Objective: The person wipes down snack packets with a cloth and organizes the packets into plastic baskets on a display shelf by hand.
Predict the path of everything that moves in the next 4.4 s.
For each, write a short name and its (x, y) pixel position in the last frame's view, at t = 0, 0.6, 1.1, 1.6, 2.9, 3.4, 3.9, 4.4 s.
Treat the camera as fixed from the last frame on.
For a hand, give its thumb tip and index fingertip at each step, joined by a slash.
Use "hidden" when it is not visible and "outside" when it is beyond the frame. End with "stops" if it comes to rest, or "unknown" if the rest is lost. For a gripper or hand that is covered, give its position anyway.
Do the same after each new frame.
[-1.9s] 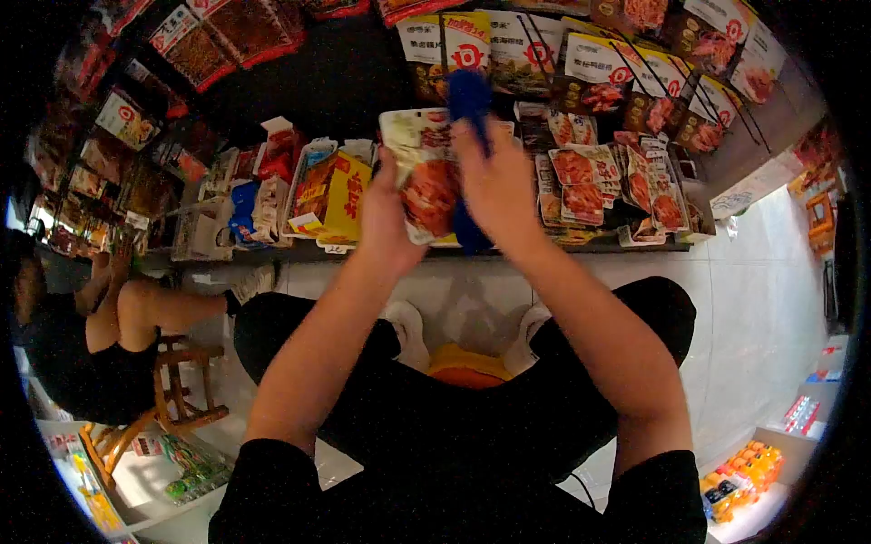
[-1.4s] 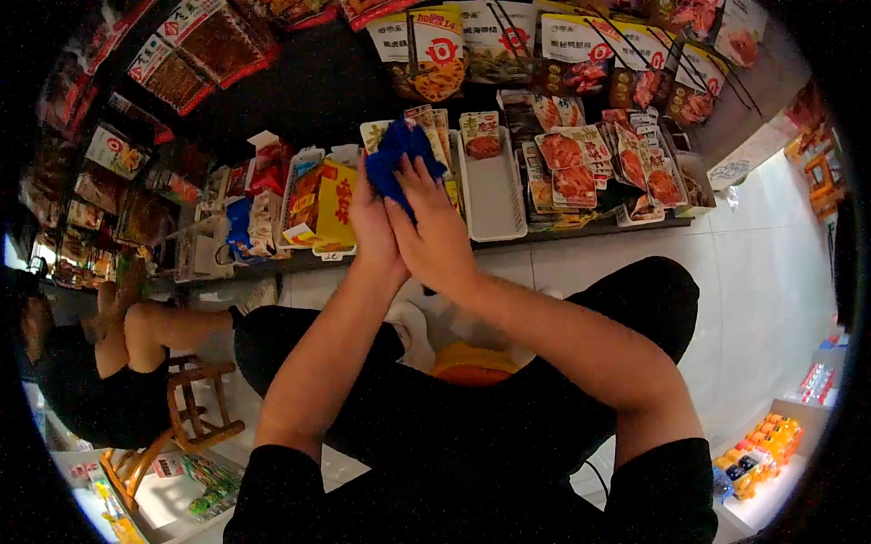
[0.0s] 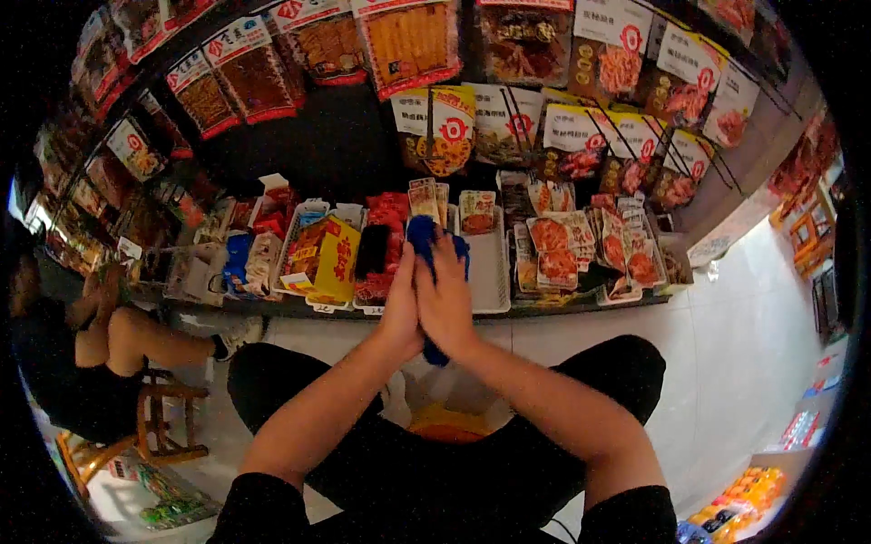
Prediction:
blue cloth: (433, 248) (418, 250) (413, 257) (425, 254) (456, 289) (415, 259) (453, 284) (425, 250)
white and orange snack packet: hidden hidden hidden hidden (432, 307) (401, 278) (372, 249) (407, 253)
left hand: (404, 243)/(441, 240) (394, 254)/(429, 255) (393, 249)/(431, 251) (393, 247)/(431, 254) (434, 285)/(452, 288) (387, 246)/(423, 242) (353, 229)/(378, 231) (392, 250)/(417, 236)
right hand: (420, 260)/(428, 235) (412, 275)/(427, 253) (406, 276)/(407, 272) (418, 273)/(418, 271) (458, 231)/(466, 239) (405, 291)/(412, 257) (497, 241)/(477, 243) (415, 287)/(422, 259)

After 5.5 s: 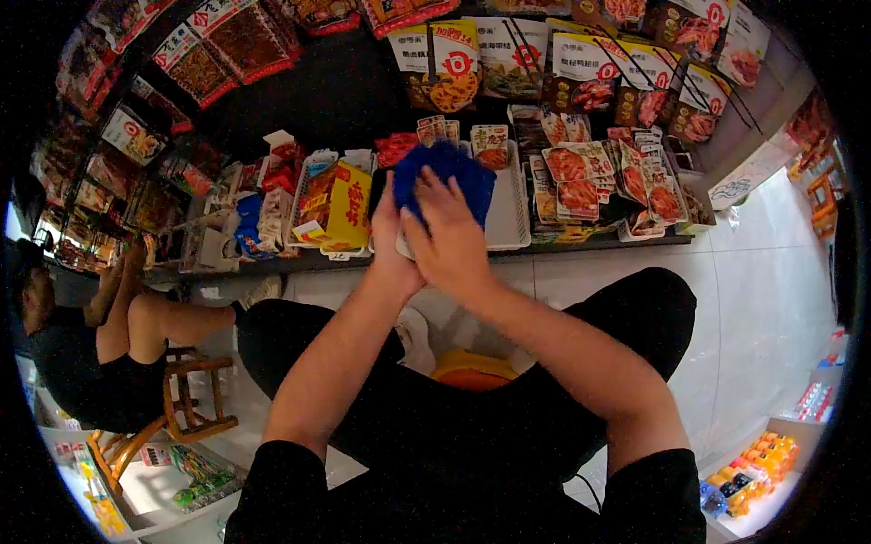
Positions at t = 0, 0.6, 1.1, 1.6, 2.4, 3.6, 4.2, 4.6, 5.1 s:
blue cloth: (446, 180) (464, 166) (446, 176) (416, 203) (433, 189) (484, 227) (426, 192) (512, 125) (429, 109)
white and orange snack packet: (406, 238) (433, 226) (430, 237) (404, 168) (424, 246) (436, 230) (420, 249) (435, 224) (429, 224)
left hand: (392, 183)/(432, 170) (403, 177)/(458, 175) (405, 186)/(448, 176) (367, 182)/(412, 173) (392, 187)/(430, 177) (428, 204)/(457, 199) (401, 193)/(436, 186) (418, 208)/(443, 198) (413, 209)/(437, 202)
right hand: (407, 217)/(414, 184) (446, 175)/(461, 156) (432, 191)/(442, 167) (398, 235)/(412, 202) (421, 199)/(435, 172) (463, 156)/(474, 159) (413, 205)/(417, 177) (513, 76)/(520, 94) (384, 86)/(400, 74)

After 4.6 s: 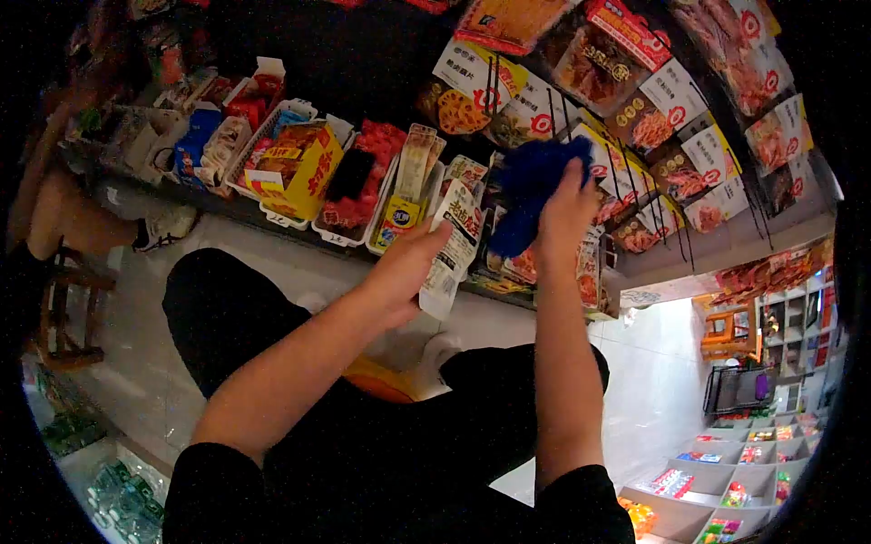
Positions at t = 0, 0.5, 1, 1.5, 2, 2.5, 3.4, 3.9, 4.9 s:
blue cloth: (531, 188) (468, 133) (483, 115) stops
white and orange snack packet: (452, 248) (437, 243) (432, 210) (466, 238) (468, 226) (469, 203) (465, 180) (460, 178) (460, 173)
left hand: (449, 228)/(464, 226) (434, 224)/(446, 224) (434, 230)/(427, 228) (457, 250)/(445, 229) (454, 237)/(444, 237) (442, 222)/(440, 219) (442, 187)/(440, 181) (441, 186)/(441, 176) (463, 205)/(463, 194)
right hand: (573, 162)/(560, 173) (457, 93)/(465, 88) (489, 175)/(493, 184) (483, 216)/(479, 201) (489, 206)/(491, 200) (490, 191)/(491, 181) (480, 174)/(480, 170) stops

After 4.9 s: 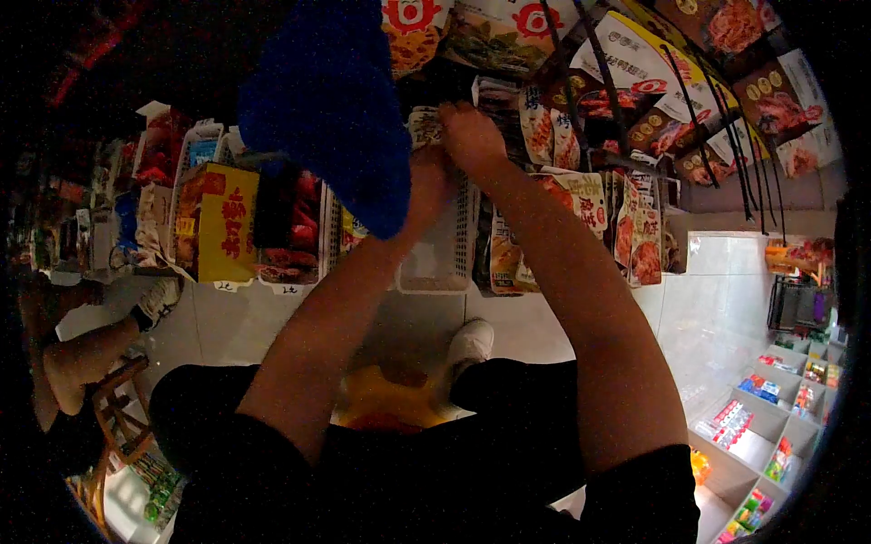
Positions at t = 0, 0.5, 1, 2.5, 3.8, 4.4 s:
white and orange snack packet: (426, 131) (425, 130) (436, 145) stops
white and orange snack packet: (574, 197) (574, 197) (574, 197) (521, 269) (293, 345) (383, 264)
left hand: (443, 179)/(441, 160) (452, 181)/(450, 162) (510, 180)/(503, 161) (539, 280)/(520, 241) (304, 300)/(312, 263) (366, 214)/(377, 184)
right hand: (450, 133)/(447, 118) (450, 130)/(453, 114) (582, 194)/(600, 196) (552, 273)/(550, 272) (339, 256)/(452, 112) (464, 217)/(497, 169)

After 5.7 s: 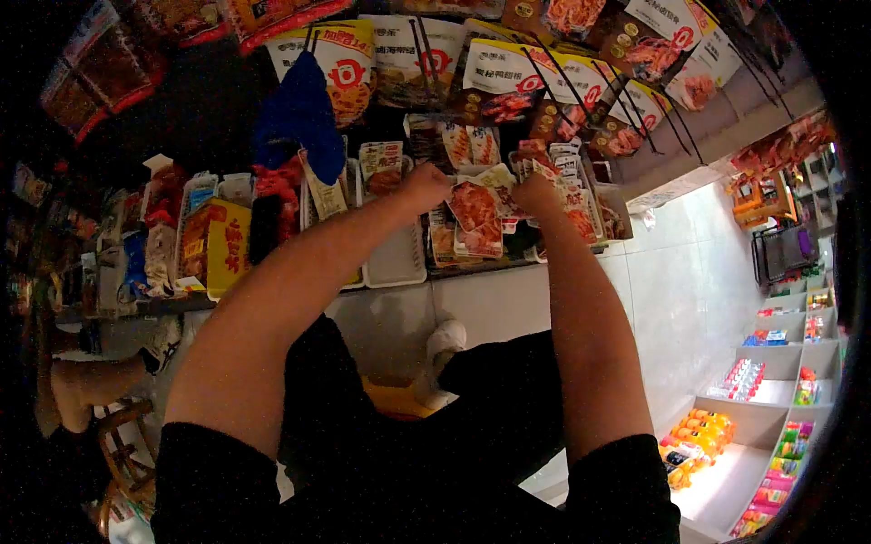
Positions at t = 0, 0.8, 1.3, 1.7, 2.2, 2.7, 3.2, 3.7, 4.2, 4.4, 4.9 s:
blue cloth: (298, 117) (296, 119) (193, 41) (195, 186) (197, 250) (240, 205) (299, 231) (301, 244) (283, 264) (306, 277) (301, 230)
white and orange snack packet: (482, 201) (429, 298) stops
left hand: (444, 187)/(443, 191) (236, 149)/(239, 143) unknown
right hand: (511, 189)/(525, 199) (332, 135)/(336, 105) outside (245, 216)/(275, 213) (209, 234)/(237, 167) (271, 78)/(227, 103) (399, 125)/(328, 140) (424, 191)/(427, 167) (529, 184)/(512, 163) (494, 162)/(490, 155) (444, 175)/(441, 159)

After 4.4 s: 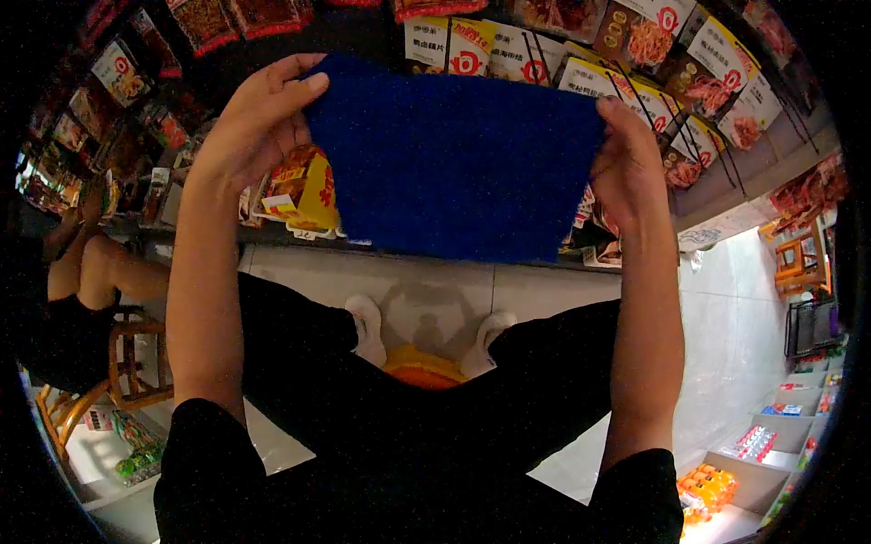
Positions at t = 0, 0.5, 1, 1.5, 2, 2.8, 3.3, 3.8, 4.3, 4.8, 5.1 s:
blue cloth: (453, 163) (443, 145) (442, 133) (441, 146) (455, 167) (445, 189) (440, 188) (445, 175) (453, 177) (460, 107) (450, 207)
left hand: (324, 78)/(337, 62) (338, 95)/(336, 88) (335, 92)/(335, 86) (335, 95)/(328, 87) (365, 104)/(356, 107) (443, 154)/(438, 133) (432, 149)/(438, 139) (416, 147)/(419, 137) (411, 147)/(410, 140) outside/(430, 21) (435, 180)/(445, 175)
right hand: (600, 103)/(596, 104) (562, 120)/(557, 116) (565, 124)/(563, 113) (568, 125)/(570, 124) (563, 132)/(563, 135) (462, 155)/(455, 153) (486, 168)/(485, 140) (491, 174)/(506, 158) (502, 164)/(510, 153) (531, 59)/(522, 49) (496, 178)/(504, 145)

